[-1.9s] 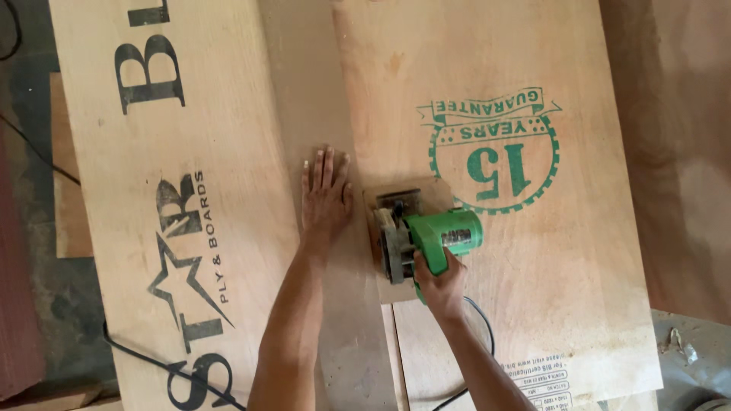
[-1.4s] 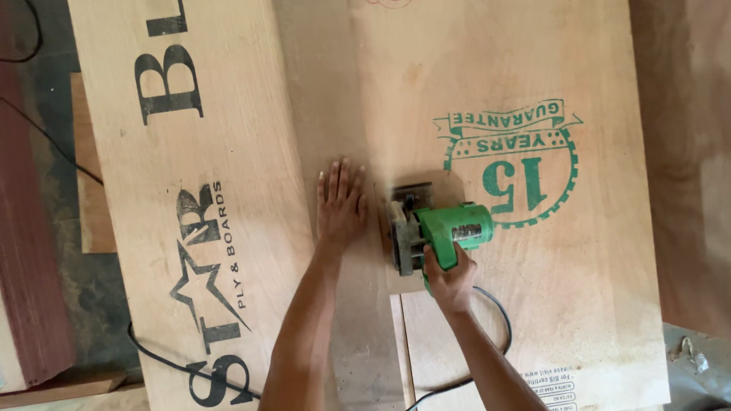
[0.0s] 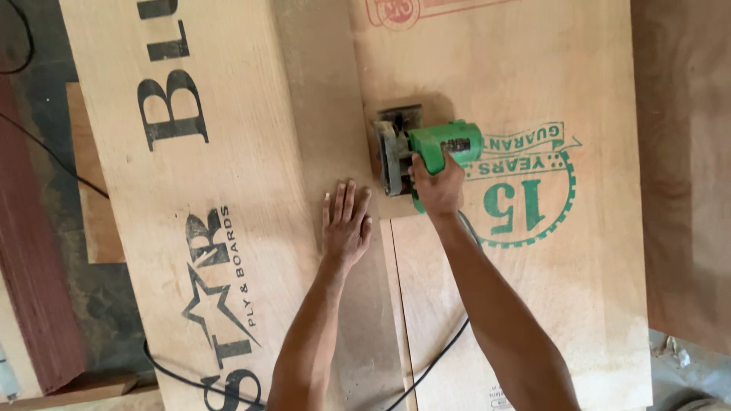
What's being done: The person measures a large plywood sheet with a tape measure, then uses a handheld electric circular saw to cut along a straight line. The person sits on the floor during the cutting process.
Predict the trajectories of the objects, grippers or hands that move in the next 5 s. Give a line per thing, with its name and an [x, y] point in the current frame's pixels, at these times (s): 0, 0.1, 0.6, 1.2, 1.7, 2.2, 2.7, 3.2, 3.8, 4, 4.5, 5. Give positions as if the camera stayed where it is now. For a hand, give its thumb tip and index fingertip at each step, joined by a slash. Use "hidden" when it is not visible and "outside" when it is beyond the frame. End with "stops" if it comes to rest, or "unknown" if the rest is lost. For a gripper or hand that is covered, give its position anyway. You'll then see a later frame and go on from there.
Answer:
green circular saw: [425, 153] [426, 153] [423, 137] [414, 70] [405, 11] outside outside outside outside outside outside outside
left hand: [369, 218]/[367, 189] [366, 203]/[363, 173] [351, 111]/[345, 81] [349, 110]/[345, 80] [349, 111]/[345, 80] [351, 100]/[347, 70] [339, 16]/outside stops
right hand: [416, 156]/[418, 159] [416, 156]/[419, 160] [416, 151]/[421, 160] [406, 81]/[410, 90] [397, 14]/[401, 25] outside outside outside outside outside outside [390, 182]/[419, 180]

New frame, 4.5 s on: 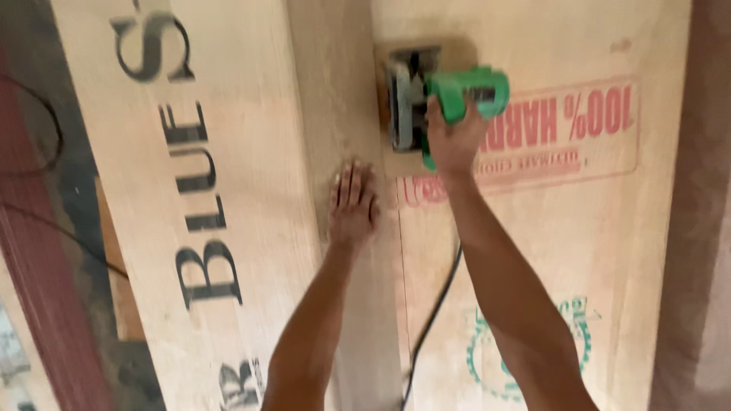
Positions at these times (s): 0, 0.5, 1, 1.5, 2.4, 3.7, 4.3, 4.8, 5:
green circular saw: [443, 103] [431, 137] [431, 137] [431, 137] [441, 100] [441, 100] [440, 42] outside outside
black power cord: [428, 325] [428, 325] [380, 306] [352, 271] stops
left hand: [375, 197]/[370, 166] [375, 198]/[370, 168] [374, 198]/[370, 168] [373, 196]/[368, 165] [369, 159]/[363, 126] [360, 42]/[356, 3] stops
right hand: [432, 96]/[434, 102] [414, 344]/[442, 334] [378, 318]/[369, 325] [374, 293]/[414, 244] [424, 124]/[450, 115] [431, 138]/[432, 141] [425, 69]/[431, 82] outside/[427, 4] outside

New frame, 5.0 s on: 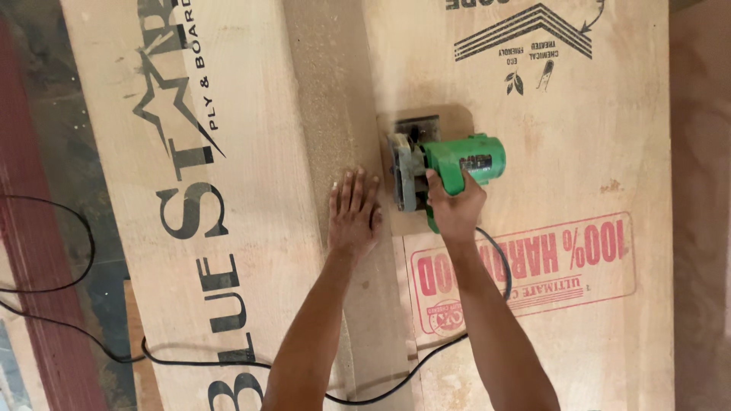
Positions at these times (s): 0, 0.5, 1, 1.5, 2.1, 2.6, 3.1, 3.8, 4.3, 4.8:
green circular saw: [443, 169] [436, 120] [433, 76] [433, 73] [432, 66] [433, 66] [434, 67] [431, 74] [431, 48] outside
left hand: [378, 209]/[374, 176] [378, 210]/[374, 178] [378, 208]/[375, 180] [379, 213]/[375, 182] [378, 211]/[375, 183] [381, 213]/[377, 186] [378, 207]/[374, 181] [352, 53]/[348, 18] [355, 15]/outside [356, 20]/outside
right hand: [430, 171]/[434, 179] [425, 120]/[430, 131] [419, 67]/[423, 83] [419, 65]/[419, 72] [419, 63]/[420, 69] [423, 67]/[422, 70] [421, 59]/[423, 67] [420, 69]/[422, 79] [417, 47]/[421, 53] outside

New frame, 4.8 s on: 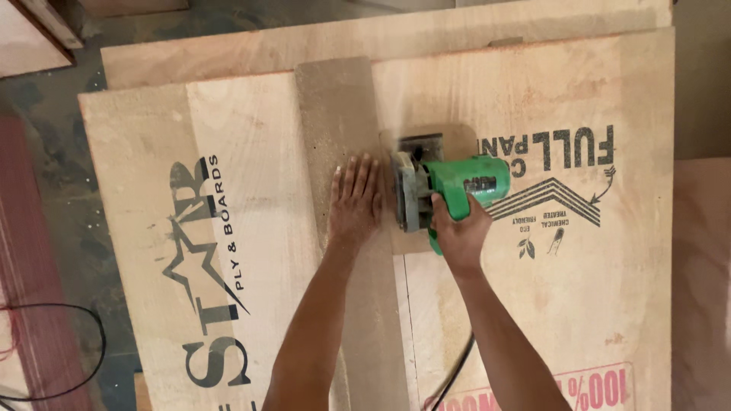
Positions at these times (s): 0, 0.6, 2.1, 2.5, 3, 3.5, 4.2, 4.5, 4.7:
green circular saw: [445, 188] [442, 117] [456, 50] [529, 107] [526, 121] [526, 121] [526, 121] [520, 116] [534, 131]
black power cord: [455, 371] [455, 371] [455, 371] [455, 371] [455, 371] [455, 371] [350, 301] [375, 320] [367, 352]
left hand: [378, 193]/[374, 161] [378, 193]/[373, 159] [376, 194]/[373, 162] [376, 194]/[373, 162] [378, 193]/[375, 164] [375, 190]/[373, 162] [385, 290]/[373, 262] [383, 313]/[373, 297] [367, 343]/[358, 336]
right hand: [435, 195]/[437, 202] [430, 122]/[434, 134] [529, 75]/[507, 81] [536, 152]/[529, 145] [473, 215]/[501, 198] [469, 208]/[497, 192] [499, 210]/[518, 190] [543, 127]/[521, 128] [544, 124]/[534, 121]

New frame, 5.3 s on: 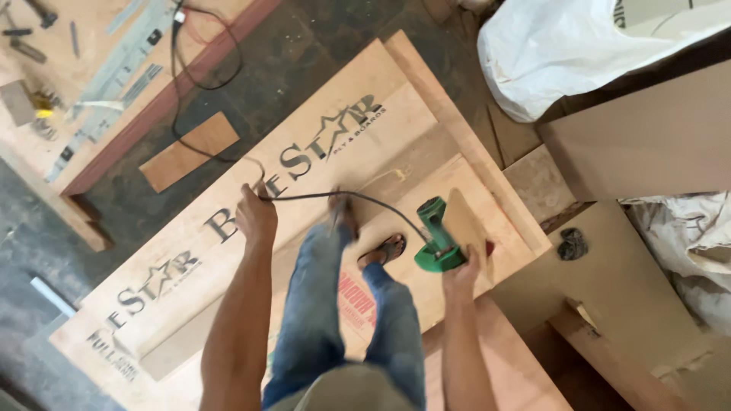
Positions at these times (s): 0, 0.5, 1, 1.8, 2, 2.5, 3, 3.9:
green circular saw: [451, 237] [464, 109] outside outside outside outside outside outside
black power cord: [299, 196] [214, 90] outside outside outside outside outside outside
left hand: [262, 184]/[250, 190] [137, 55]/[146, 76] outside outside outside outside outside outside
right hand: [471, 244]/[463, 237] [546, 108]/[508, 97] outside outside outside outside outside outside

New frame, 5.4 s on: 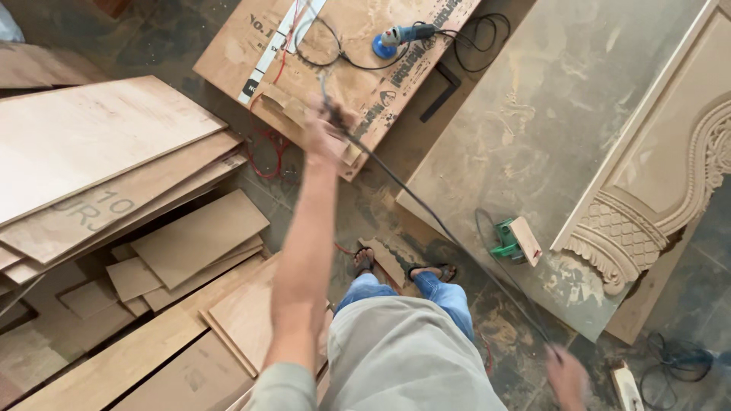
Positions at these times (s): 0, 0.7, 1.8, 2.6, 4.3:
black power cord: [411, 194] [422, 243] [477, 248] [368, 217] [716, 369]
left hand: [313, 97]/[331, 102] [438, 313]/[440, 313] [479, 240]/[484, 231] [127, 84]/[152, 95] [640, 260]/[626, 261]
right hand: [544, 338]/[551, 333] [417, 216]/[409, 220] [498, 275]/[487, 258] [565, 345]/[569, 359] outside

